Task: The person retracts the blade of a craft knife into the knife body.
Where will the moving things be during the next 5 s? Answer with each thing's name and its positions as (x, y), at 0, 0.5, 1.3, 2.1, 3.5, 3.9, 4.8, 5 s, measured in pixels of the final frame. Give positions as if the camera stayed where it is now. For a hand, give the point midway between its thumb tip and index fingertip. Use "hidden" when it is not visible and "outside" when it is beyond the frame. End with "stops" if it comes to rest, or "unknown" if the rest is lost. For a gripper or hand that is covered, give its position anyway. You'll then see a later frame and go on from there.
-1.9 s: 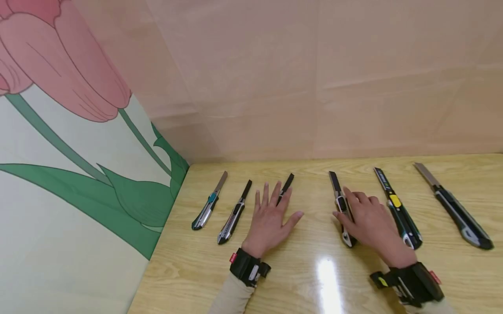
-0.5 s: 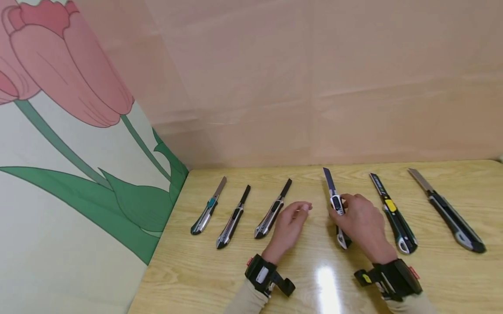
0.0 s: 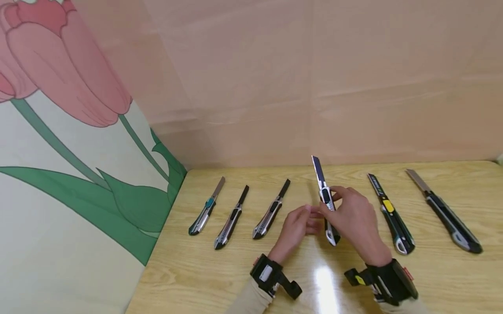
silver and black craft knife: (328, 203) (316, 206) (307, 210) (309, 211) (312, 214) stops
left hand: (328, 207) (324, 208) (319, 208) (323, 213) (324, 215) (324, 215) (321, 202) (319, 198)
right hand: (337, 197) (325, 200) (323, 196) (322, 194) (320, 197) stops

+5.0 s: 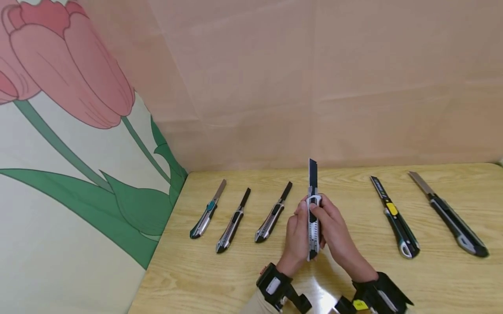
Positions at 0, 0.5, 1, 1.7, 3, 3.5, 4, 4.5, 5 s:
silver and black craft knife: (314, 219) (312, 219) (310, 218) (309, 217) (306, 216) (305, 216) (302, 215) (302, 215) (298, 215)
left hand: (322, 201) (322, 201) (321, 202) (318, 197) (318, 204) (316, 201) (313, 200) (312, 201) (309, 204)
right hand: (321, 201) (319, 202) (317, 202) (316, 204) (315, 207) (313, 207) (314, 207) (312, 208) (311, 210)

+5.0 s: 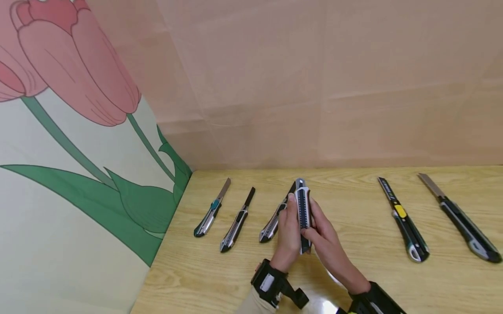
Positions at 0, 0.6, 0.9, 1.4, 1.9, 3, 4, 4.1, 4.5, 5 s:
silver and black craft knife: (303, 215) (303, 215) (305, 215) (317, 218) (320, 220) (325, 223) (325, 231) (326, 231) stops
left hand: (315, 204) (315, 204) (317, 203) (327, 211) (331, 215) (331, 219) (331, 230) stops
right hand: (317, 211) (317, 210) (319, 208) (326, 204) (331, 201) (332, 204) (376, 192) (379, 192) (394, 198) (409, 209)

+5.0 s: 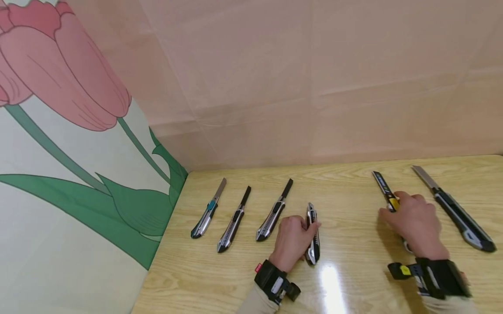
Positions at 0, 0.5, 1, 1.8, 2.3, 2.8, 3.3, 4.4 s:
silver and black craft knife: (314, 234) (314, 235) (314, 235) (315, 251) (315, 251) (315, 251) (315, 251) hidden
black and yellow craft knife: (395, 206) (393, 206) (390, 207) (378, 198) (360, 199) (339, 206) (328, 208) (328, 210)
left hand: (327, 230) (327, 230) (323, 228) (323, 209) (337, 217) (340, 216) (338, 216) (341, 211)
right hand: (403, 203) (403, 206) (397, 204) (384, 190) (368, 191) (346, 199) (337, 199) (331, 197)

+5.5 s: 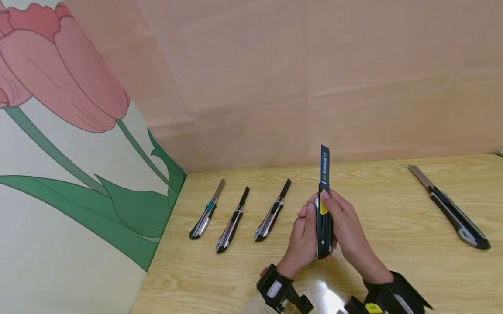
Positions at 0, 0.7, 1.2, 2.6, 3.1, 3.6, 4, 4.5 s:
black and yellow craft knife: (325, 211) (325, 213) (324, 214) (319, 215) (316, 215) stops
left hand: (331, 199) (331, 200) (330, 199) (326, 199) (327, 204) (323, 199) stops
right hand: (331, 197) (330, 198) (329, 199) (324, 201) (320, 200) (320, 201) stops

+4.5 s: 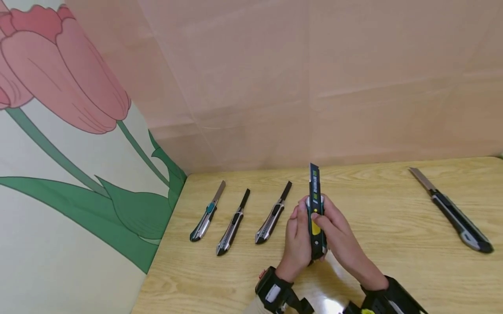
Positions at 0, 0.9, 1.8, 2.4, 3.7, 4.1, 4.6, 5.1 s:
right hand: (321, 206) (320, 210) (319, 209) (318, 212) (316, 215) stops

